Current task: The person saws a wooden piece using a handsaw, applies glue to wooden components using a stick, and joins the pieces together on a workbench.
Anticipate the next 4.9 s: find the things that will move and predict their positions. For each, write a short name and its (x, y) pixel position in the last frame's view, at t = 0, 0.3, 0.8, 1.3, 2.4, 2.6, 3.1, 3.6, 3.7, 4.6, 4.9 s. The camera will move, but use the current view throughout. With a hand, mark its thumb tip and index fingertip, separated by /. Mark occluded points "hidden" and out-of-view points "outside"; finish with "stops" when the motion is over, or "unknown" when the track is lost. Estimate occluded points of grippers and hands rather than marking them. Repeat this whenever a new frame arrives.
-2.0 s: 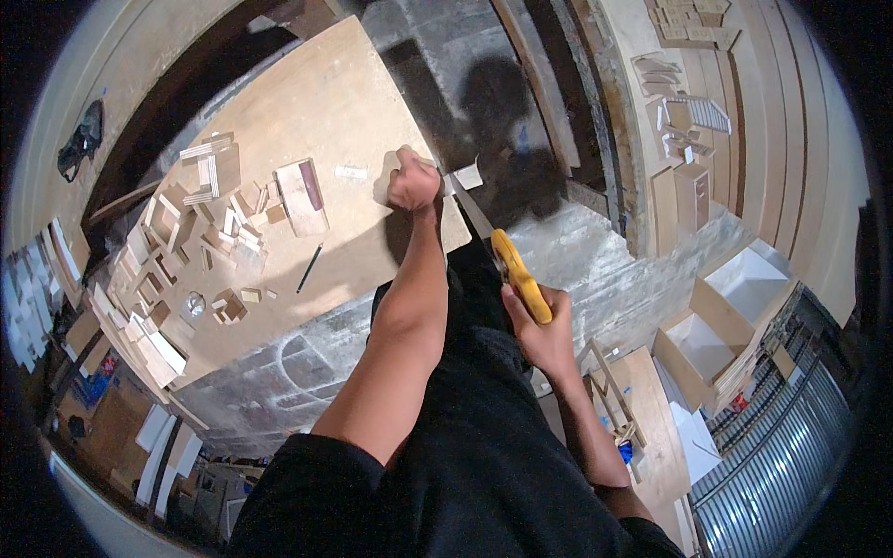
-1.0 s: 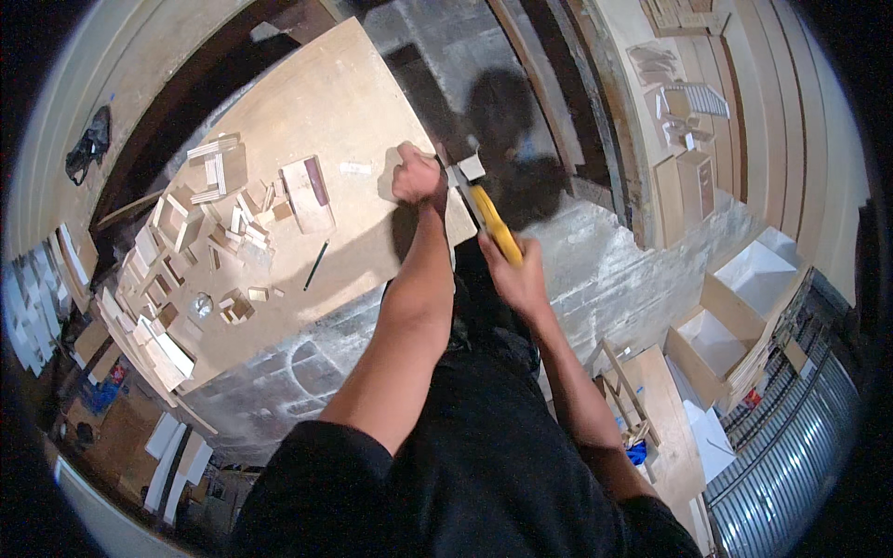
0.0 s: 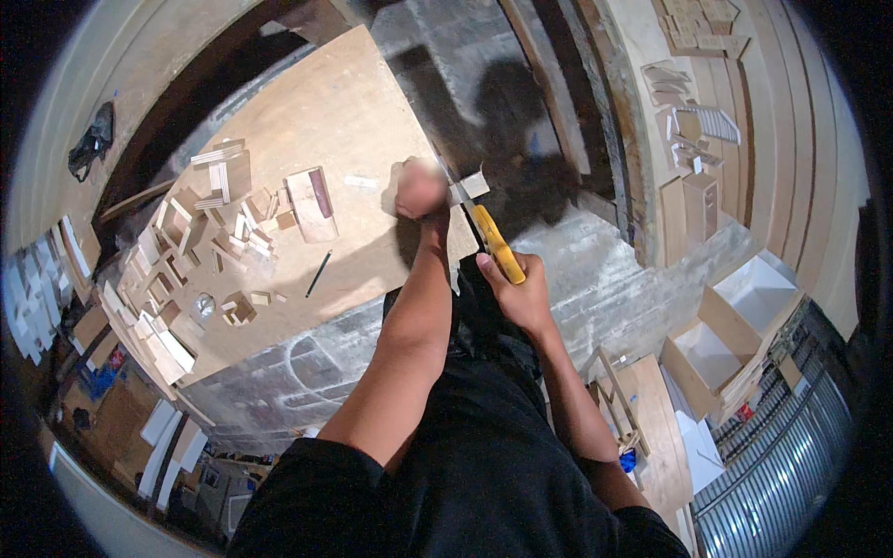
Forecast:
yellow-handled handsaw: (479, 218) (508, 258) (498, 244) (494, 242) (495, 260) (492, 249) (495, 255) (502, 256) (484, 238) (499, 265) (500, 264)
right hand: (481, 257)/(495, 281) (509, 296)/(519, 321) (506, 291)/(515, 309) (500, 289)/(512, 311) (499, 307)/(510, 326) (500, 300)/(511, 319) (502, 303)/(516, 323) (503, 299)/(512, 316) (489, 282)/(499, 298) (500, 307)/(513, 328) (504, 305)/(517, 326)

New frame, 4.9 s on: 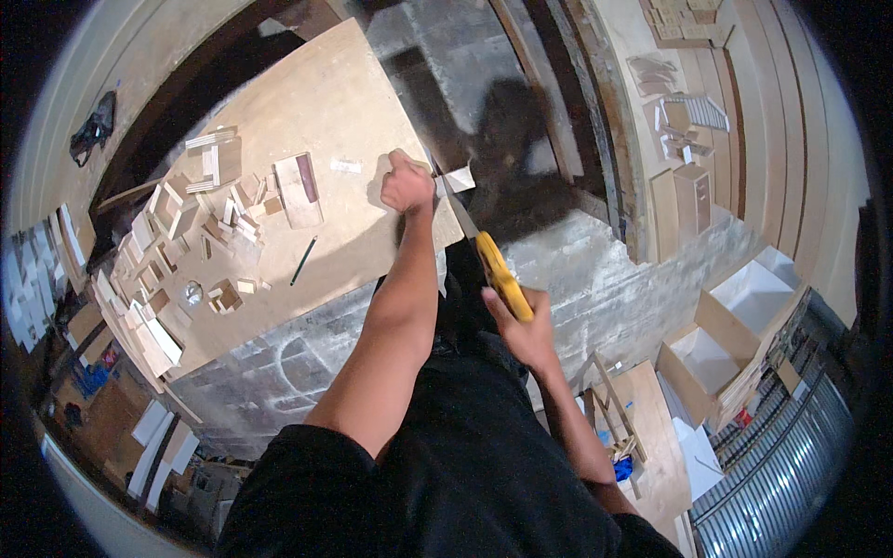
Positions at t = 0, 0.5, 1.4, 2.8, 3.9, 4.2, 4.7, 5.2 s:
yellow-handled handsaw: (481, 243) (513, 248) (554, 215) (495, 193) (519, 195) (523, 224) (391, 210) (344, 159)
small plywood rectangle: (459, 179) hidden hidden hidden (505, 92) (536, 107) (553, 212) (512, 210)
small plywood rectangle: (438, 186) (437, 185) (416, 191) hidden hidden (404, 194) stops
left hand: (410, 161)/(405, 161) (408, 158)/(403, 159) (418, 204)/(404, 187) (501, 233)/(503, 242) (522, 241)/(522, 249) (520, 261)/(514, 268) (384, 273)/(397, 267) (345, 217)/(355, 215)
right hand: (486, 285)/(500, 308) (519, 294)/(525, 314) (551, 251)/(560, 273) (516, 104)/(521, 105) (517, 89)/(504, 95) (556, 94)/(523, 105) (579, 217)/(535, 214) (515, 224)/(501, 209)

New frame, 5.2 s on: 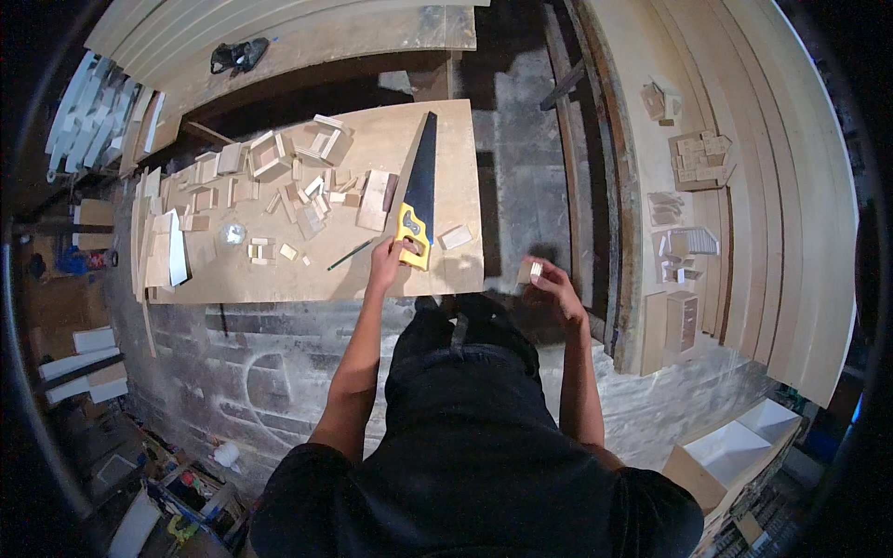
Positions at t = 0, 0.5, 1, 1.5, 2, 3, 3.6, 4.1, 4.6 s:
small plywood rectangle: (530, 272) (463, 255) (296, 277) (266, 251) (268, 249) (250, 259) (265, 282) (282, 285) hidden
left hand: (398, 241)/(405, 245) (391, 240)/(393, 238) (287, 276)/(294, 272) (247, 256)/(251, 249) (246, 273)/(251, 268) (246, 268)/(246, 257) (255, 275)/(261, 281) (269, 272)/(271, 280) (251, 271)/(252, 283)
right hand: (532, 276)/(523, 267) (470, 232)/(450, 259) (290, 290)/(299, 267) (268, 260)/(272, 242) (267, 259)/(269, 240) (248, 271)/(258, 255) (258, 294)/(270, 277) (280, 293)/(289, 274) (403, 216)/(426, 223)

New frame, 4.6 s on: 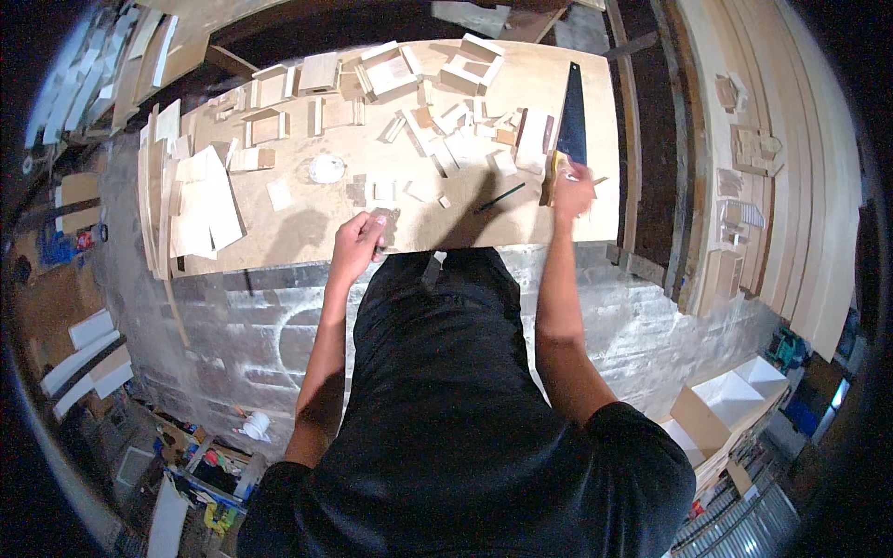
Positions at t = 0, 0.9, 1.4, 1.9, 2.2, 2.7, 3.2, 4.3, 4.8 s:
small plywood rectangle: (601, 187) (431, 159) (380, 183) (370, 192) (379, 180) (386, 184) (387, 185) (335, 214) (343, 246)
left hand: (383, 218)/(381, 233) (341, 220)/(345, 229) (310, 235)/(316, 240) (366, 209)/(360, 178) (373, 195)/(375, 171) (375, 196)/(377, 171) (377, 198)/(376, 173) (344, 218)/(348, 207) (350, 239)/(360, 228)
right hand: (558, 162)/(574, 171) (440, 172)/(440, 144) (396, 194)/(390, 168) (387, 201)/(385, 178) (399, 185)/(402, 167) (413, 187)/(411, 174) (415, 186)/(413, 174) (362, 227)/(361, 230) (519, 162)/(528, 159)

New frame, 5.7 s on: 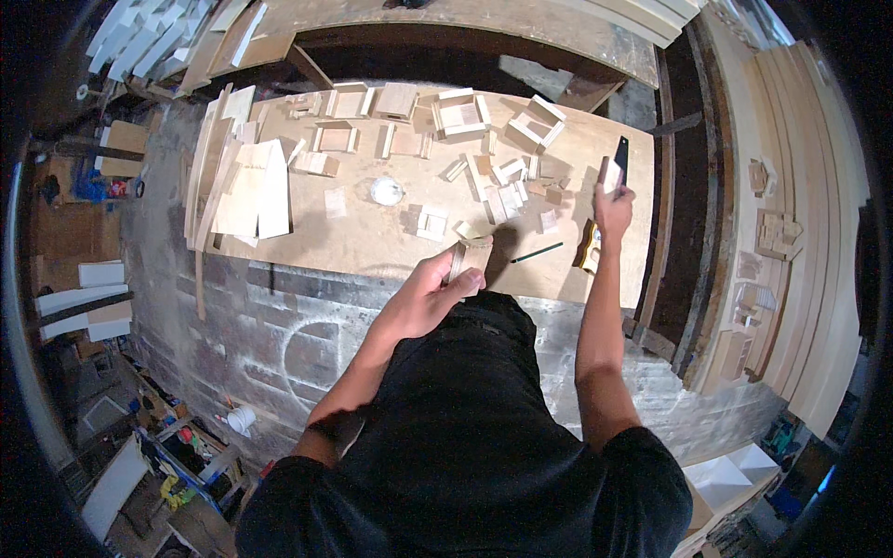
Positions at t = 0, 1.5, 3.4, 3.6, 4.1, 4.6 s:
small plywood rectangle: (473, 261) (424, 273) (397, 292) (394, 271) (346, 272) (339, 248)
small plywood rectangle: (470, 257) (424, 270) (396, 289) (392, 267) (345, 267) (339, 243)
wooden sanding block with reddish sandpaper: (610, 177) (445, 268) (422, 299) (478, 280) (385, 281) (378, 280)
left hand: (480, 277)/(488, 251) (422, 291)/(436, 278) (391, 276)/(422, 283) (394, 290)/(407, 239) (358, 292)/(366, 241) (343, 255)/(338, 200)
right hand: (593, 187)/(619, 190) (438, 308)/(477, 254) (423, 321)/(468, 280) (454, 307)/(518, 267) (379, 320)/(427, 260) (384, 314)/(421, 259)

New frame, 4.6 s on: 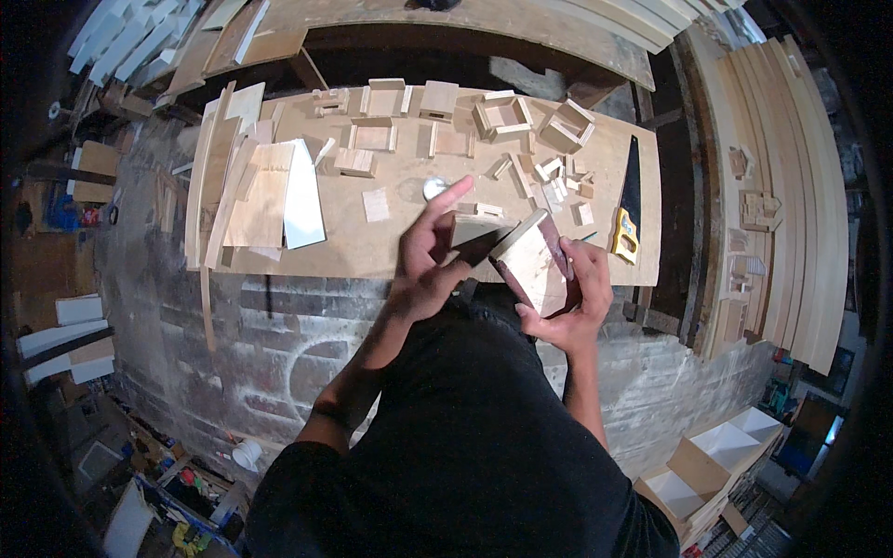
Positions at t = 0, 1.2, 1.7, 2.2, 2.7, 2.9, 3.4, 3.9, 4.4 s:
small plywood rectangle: (474, 236) (462, 293) (460, 298) (456, 270) (476, 283) (475, 282) (465, 275) (459, 272) (443, 255)
small plywood rectangle: (474, 230) (462, 289) (460, 295) (459, 271) (479, 283) (479, 282) (462, 270) (457, 268) (446, 250)
wooden sanding block with reddish sandpaper: (533, 264) (507, 309) (502, 301) (552, 288) (518, 265) (518, 265) (532, 247) (501, 262) (478, 277)
left hand: (484, 242)/(467, 185) (467, 314)/(474, 290) (476, 309)/(472, 292) (463, 274)/(455, 262) (482, 288)/(486, 271) (482, 287)/(479, 280) (466, 284)/(465, 262) (461, 270)/(463, 262) (440, 255)/(444, 267)
right hand: (522, 301)/(564, 241) (514, 350)/(527, 284) (504, 345)/(520, 275) (537, 325)/(565, 272) (509, 304)/(537, 250) (513, 299)/(537, 246) (520, 288)/(542, 232) (504, 296)/(520, 238) (490, 310)/(496, 250)

